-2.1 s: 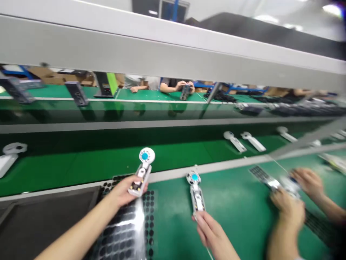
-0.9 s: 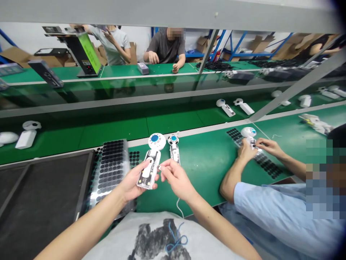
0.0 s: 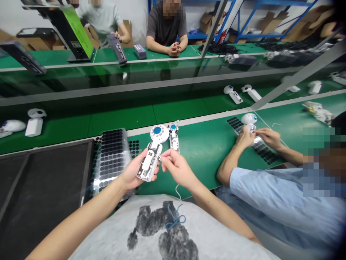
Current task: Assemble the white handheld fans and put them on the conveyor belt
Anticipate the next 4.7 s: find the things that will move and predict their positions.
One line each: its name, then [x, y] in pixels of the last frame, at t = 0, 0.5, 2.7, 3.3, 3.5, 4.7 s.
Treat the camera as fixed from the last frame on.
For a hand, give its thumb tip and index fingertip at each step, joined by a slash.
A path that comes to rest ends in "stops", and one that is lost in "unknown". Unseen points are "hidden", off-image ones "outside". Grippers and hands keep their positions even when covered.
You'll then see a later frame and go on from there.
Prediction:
white handheld fan: [152, 153] [156, 157] [164, 138] stops
white handheld fan with soccer pattern: [35, 122] [35, 122] [76, 105] [151, 153] [151, 156] [150, 164]
white charging cable: [177, 189] [178, 190] [163, 157] [172, 189] [174, 191] [176, 196]
left hand: [149, 150]/[161, 156] [153, 155]/[158, 156] [97, 117]/[102, 116] [151, 147]/[158, 153] [150, 151]/[157, 155] [153, 159]/[153, 162]
right hand: [162, 158]/[162, 160] [162, 162]/[162, 171] [160, 151]/[159, 154] [160, 157]/[160, 161] [159, 160]/[160, 164] [155, 168]/[156, 171]

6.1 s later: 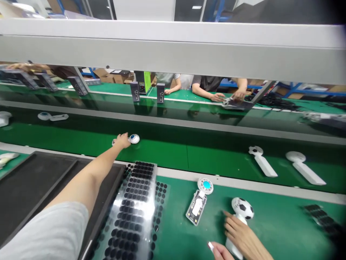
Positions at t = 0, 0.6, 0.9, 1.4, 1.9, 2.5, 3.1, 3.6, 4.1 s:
white handheld fan: [126, 141] [153, 176] outside [181, 215] [185, 240] [188, 247] [189, 245] [189, 248] [187, 248]
white charging cable: [211, 247] [222, 250] [238, 259] outside outside outside outside outside outside
left hand: [132, 144]/[130, 135] [161, 182]/[161, 169] outside [194, 215]/[194, 218] [202, 238]/[196, 238] [204, 245]/[196, 249] [204, 243]/[199, 248] [205, 247]/[201, 234] [204, 244]/[198, 241]
right hand: [227, 225]/[222, 225] [232, 244]/[225, 229] outside/[228, 242] outside outside outside outside outside outside

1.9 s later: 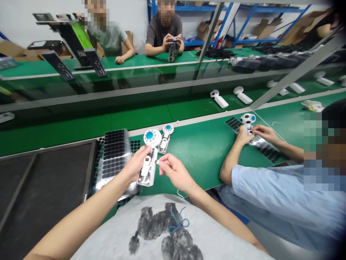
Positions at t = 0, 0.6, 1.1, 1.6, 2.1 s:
white charging cable: [178, 192] [160, 166] [160, 167] [181, 188] [179, 186]
right hand: [160, 162]/[159, 165] [161, 166]/[162, 170] [161, 167]/[162, 169] [161, 165]/[165, 174] [158, 165]/[160, 173]

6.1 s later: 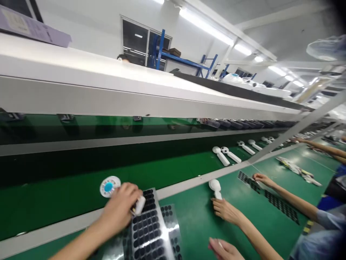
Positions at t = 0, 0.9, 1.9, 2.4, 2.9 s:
white handheld fan: [122, 195] outside [250, 242] [252, 246] [251, 246]
left hand: [126, 206]/[142, 197] [271, 257]/[251, 219] [213, 216]/[217, 221] [229, 224]/[223, 225] [237, 228]/[228, 228]
right hand: [207, 233]/[207, 243] outside [247, 240]/[235, 237] [243, 250]/[242, 252] [247, 251]/outside

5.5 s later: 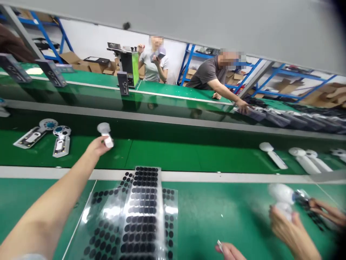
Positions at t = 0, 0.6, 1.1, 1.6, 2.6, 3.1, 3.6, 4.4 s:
white handheld fan: [105, 135] [231, 254] outside outside [226, 201] stops
white handheld fan with soccer pattern: [62, 141] [62, 141] [62, 141] [62, 141] [62, 141] [104, 144] [171, 172] [234, 259]
left hand: [110, 140]/[110, 137] [223, 247]/[227, 232] outside/[237, 257] [242, 249]/[235, 255] [220, 194]/[209, 180] [113, 138]/[114, 141] [175, 169]/[180, 176] [254, 259]/[237, 254]

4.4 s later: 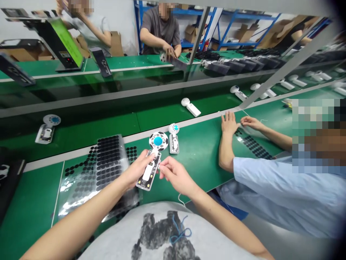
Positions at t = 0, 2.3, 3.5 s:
white handheld fan with soccer pattern: [152, 160] [178, 132] [178, 132]
white handheld fan: [48, 129] [92, 119] [155, 163]
white charging cable: [180, 197] [164, 158] [181, 200]
left hand: [157, 154]/[155, 158] [93, 119]/[97, 121] [161, 178]/[158, 165]
right hand: [161, 167]/[161, 169] [163, 155]/[163, 158] [162, 170]/[163, 172]

